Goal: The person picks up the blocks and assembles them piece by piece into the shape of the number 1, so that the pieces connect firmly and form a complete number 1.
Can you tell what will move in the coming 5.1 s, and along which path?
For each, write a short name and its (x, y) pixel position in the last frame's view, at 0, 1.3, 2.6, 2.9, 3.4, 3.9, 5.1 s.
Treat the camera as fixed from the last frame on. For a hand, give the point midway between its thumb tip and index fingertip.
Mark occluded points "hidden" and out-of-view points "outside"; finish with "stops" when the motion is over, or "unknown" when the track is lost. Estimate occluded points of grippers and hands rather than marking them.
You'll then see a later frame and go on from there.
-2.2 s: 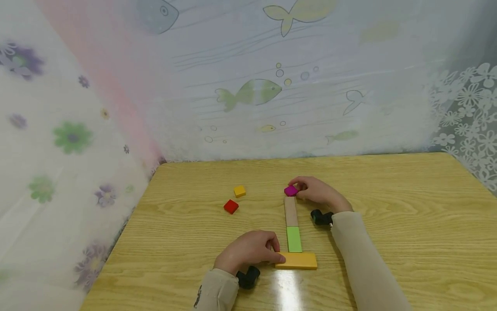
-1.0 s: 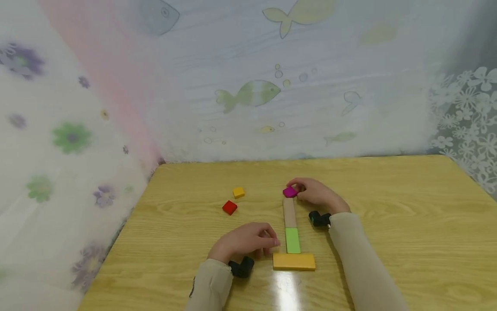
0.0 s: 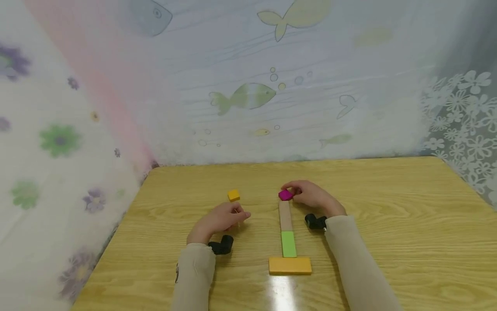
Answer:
small red square block: hidden (225, 211) (233, 209) (234, 209) (235, 209) (237, 209) (243, 205)
left hand: (244, 218) (221, 207) (231, 209) (232, 209) (233, 209) (234, 210) (239, 205)

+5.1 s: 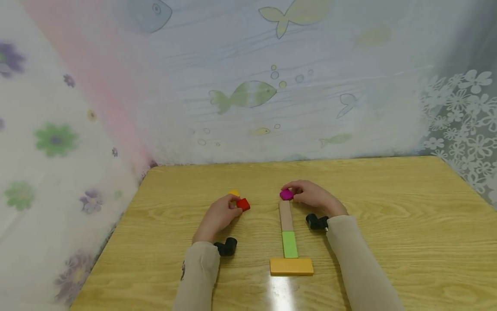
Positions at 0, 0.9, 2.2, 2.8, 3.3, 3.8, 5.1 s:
small red square block: (243, 205) (248, 201) (268, 196) (271, 195) (275, 195) stops
left hand: (239, 205) (244, 203) (264, 197) (268, 197) (271, 197) (273, 198) (273, 192)

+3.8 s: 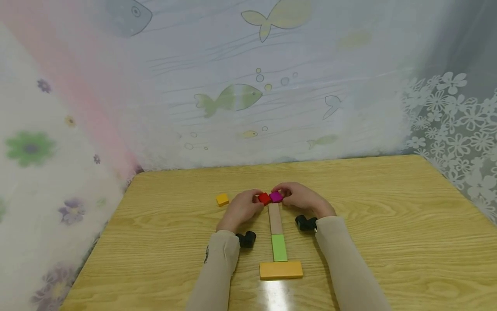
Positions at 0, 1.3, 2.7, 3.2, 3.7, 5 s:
left hand: (261, 200) (261, 195) (224, 188) (218, 189) (216, 190) (223, 196)

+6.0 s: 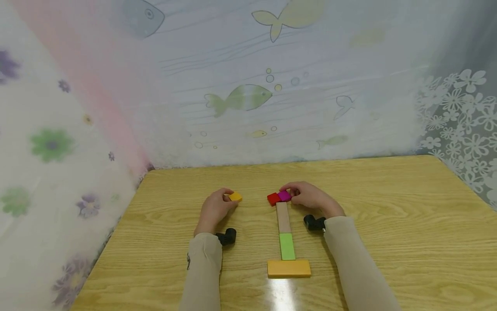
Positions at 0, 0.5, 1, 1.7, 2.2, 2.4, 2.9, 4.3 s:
small yellow square block: (235, 198) (239, 198) (241, 199) (247, 200) (252, 202) (253, 202) (255, 203) (264, 204)
left hand: (234, 198) (238, 199) (239, 199) (245, 200) (249, 202) (250, 202) (252, 202) (260, 204)

